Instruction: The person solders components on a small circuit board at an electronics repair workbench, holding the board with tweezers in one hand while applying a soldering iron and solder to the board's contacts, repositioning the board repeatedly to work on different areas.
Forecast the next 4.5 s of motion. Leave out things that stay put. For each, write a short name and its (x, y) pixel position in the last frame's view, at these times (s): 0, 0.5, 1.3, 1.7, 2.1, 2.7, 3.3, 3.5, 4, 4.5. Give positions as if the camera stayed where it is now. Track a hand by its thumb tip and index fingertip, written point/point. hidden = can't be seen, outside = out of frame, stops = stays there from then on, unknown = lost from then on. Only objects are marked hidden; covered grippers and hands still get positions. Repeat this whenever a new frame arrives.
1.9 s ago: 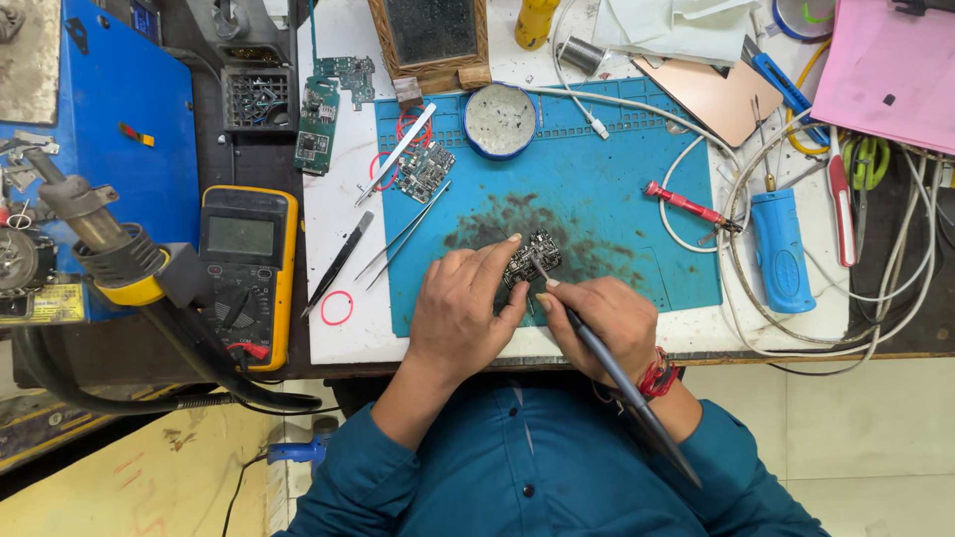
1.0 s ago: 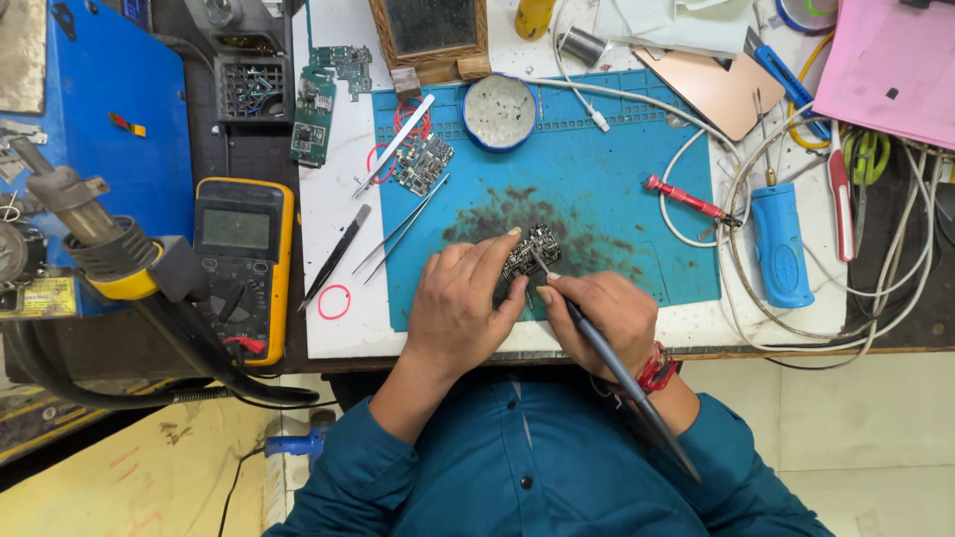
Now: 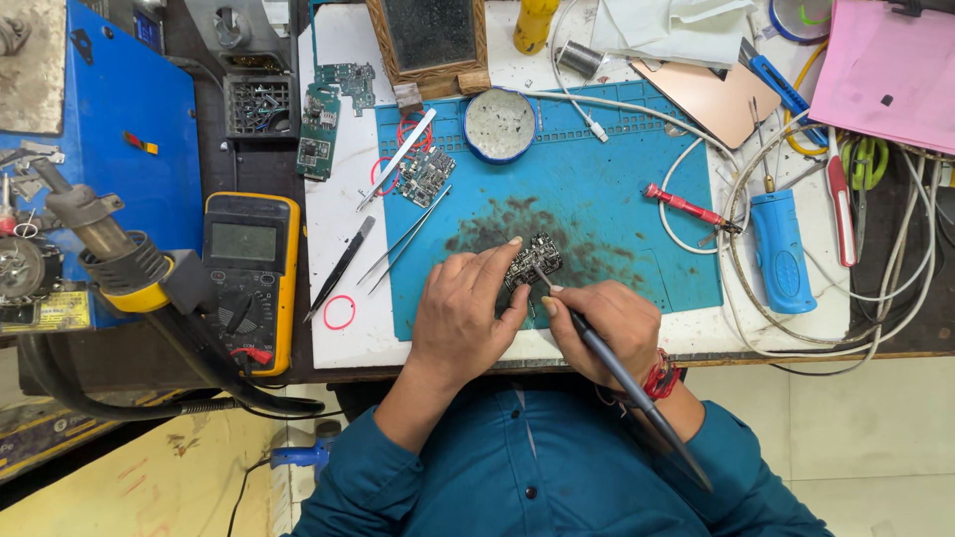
small dark circuit board: (530, 264) (522, 277) (551, 187) (540, 192) (539, 223) (524, 232) (514, 231) (518, 237) (509, 242) (506, 229)
grey-blue soldering iron: (618, 371) (613, 367) (633, 274) (624, 279) (612, 306) (589, 310) (573, 303) (578, 311) (572, 312) (567, 298)
left hand: (524, 291)/(514, 238) (508, 307)/(500, 257) (545, 215)/(537, 164) (533, 220)/(526, 171) (530, 250)/(524, 206) (520, 256)/(513, 214) (511, 252)/(504, 214) (512, 257)/(506, 219) (505, 260)/(499, 224) (502, 251)/(495, 213)
right hand: (550, 301)/(558, 291) (538, 313)/(553, 302) (566, 220)/(576, 209) (557, 222)/(569, 213) (554, 254)/(562, 246) (537, 262)/(545, 254) (529, 257)/(535, 252) (532, 263)/(539, 259) (527, 263)/(534, 260) (521, 254)/(528, 248)

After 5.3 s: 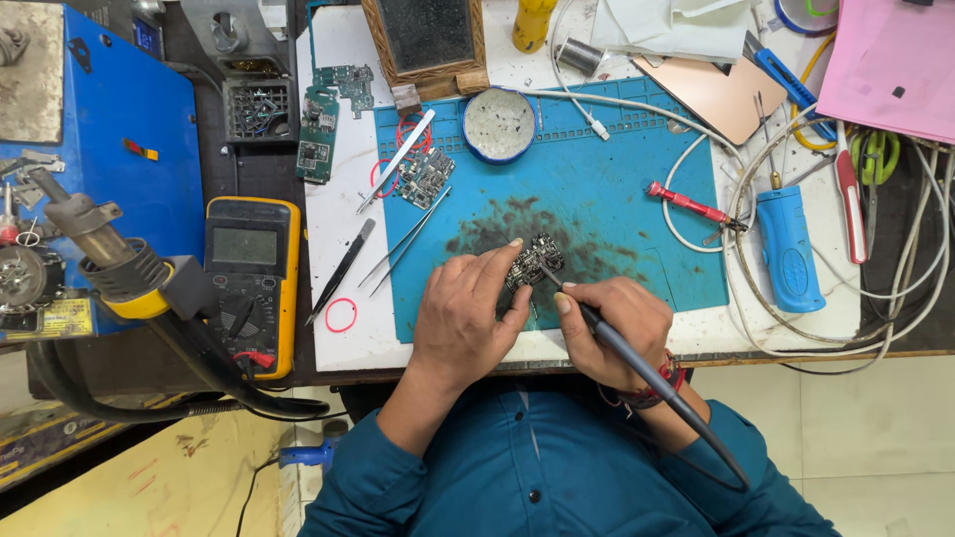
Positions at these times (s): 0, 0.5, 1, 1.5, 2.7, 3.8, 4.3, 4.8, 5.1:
small dark circuit board: (533, 263) (532, 264) (529, 266) (525, 268) (528, 268) (542, 267) (544, 265) (554, 261) (554, 267)
grey-blue soldering iron: (639, 365) (628, 364) (619, 365) (609, 361) (609, 363) (629, 372) (633, 372) (672, 367) (684, 367)
left hand: (526, 291)/(517, 237) (526, 291)/(516, 240) (524, 292)/(515, 245) (520, 293)/(512, 247) (523, 294)/(513, 247) (535, 297)/(526, 244) (536, 295)/(526, 243) (544, 293)/(536, 235) (542, 297)/(537, 240)
right hand: (561, 295)/(571, 290) (555, 297)/(565, 293) (547, 302)/(556, 296) (541, 301)/(550, 295) (544, 302)/(553, 296) (557, 308)/(566, 299) (559, 305)/(568, 297) (585, 293)/(605, 282) (586, 301)/(601, 290)

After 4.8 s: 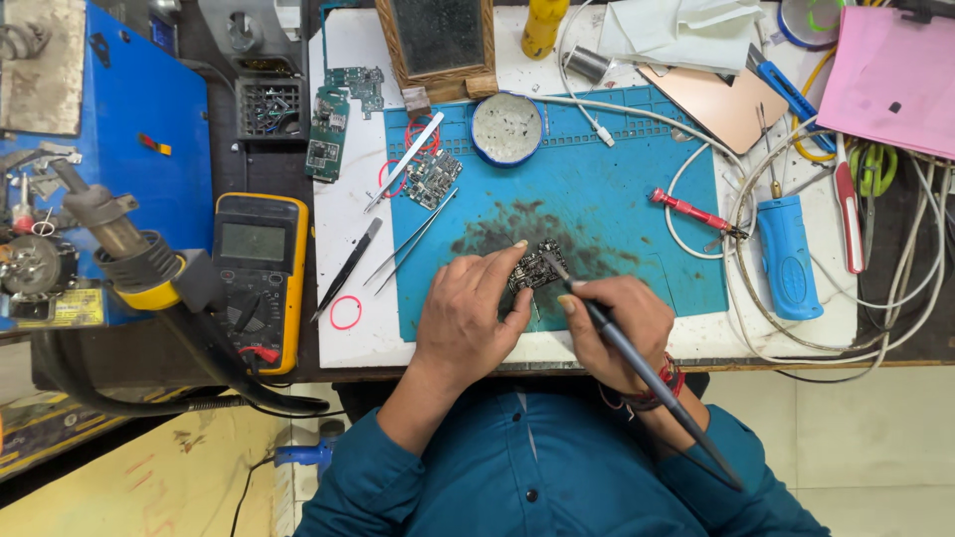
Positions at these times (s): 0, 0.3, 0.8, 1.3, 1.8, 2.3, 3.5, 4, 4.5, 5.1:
grey-blue soldering iron: (636, 362) (647, 364) (632, 372) (629, 372) (625, 374) (627, 374) (657, 385) stops
right hand: (562, 296)/(580, 287) (564, 303)/(577, 294) (553, 309)/(565, 301) (554, 307)/(565, 301) (551, 309)/(563, 302) (553, 308)/(564, 302) (569, 308)/(580, 302) stops

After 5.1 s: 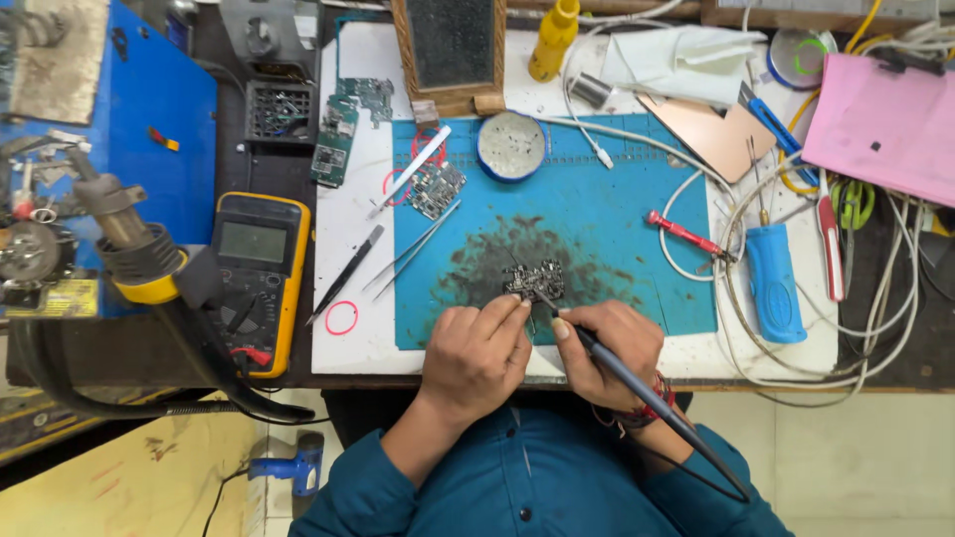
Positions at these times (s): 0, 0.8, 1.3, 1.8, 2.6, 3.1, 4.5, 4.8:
grey-blue soldering iron: (634, 386) (638, 379) (639, 370) (610, 351) (634, 384) (631, 383) stops

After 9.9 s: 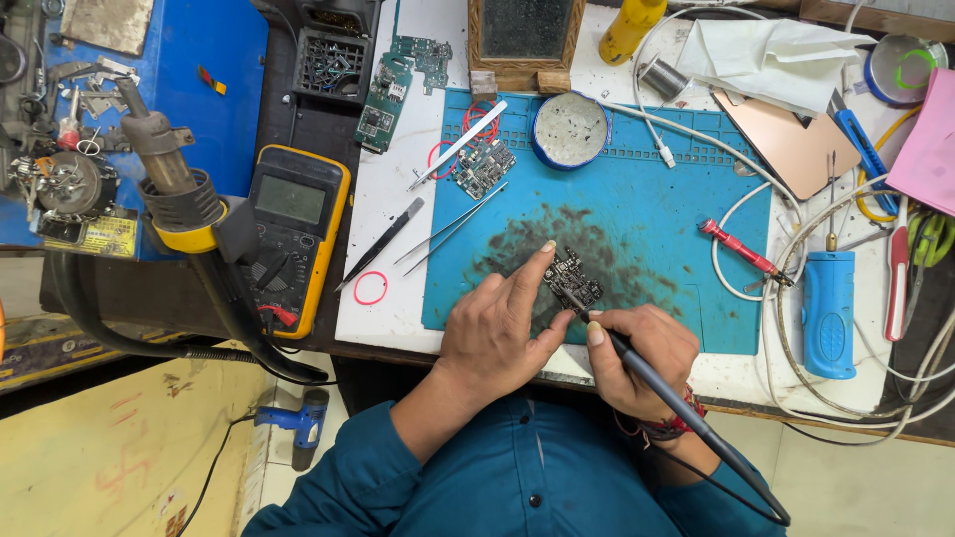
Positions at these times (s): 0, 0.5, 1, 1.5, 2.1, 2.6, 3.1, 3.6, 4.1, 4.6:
grey-blue soldering iron: (670, 397) (670, 398) (667, 398) (668, 398) (694, 401) (680, 403) stops
right hand: (594, 319)/(601, 316) (594, 320)/(601, 317) (592, 320)/(599, 317) (592, 320)/(598, 314) (601, 324)/(620, 315) (590, 323)/(605, 321) stops

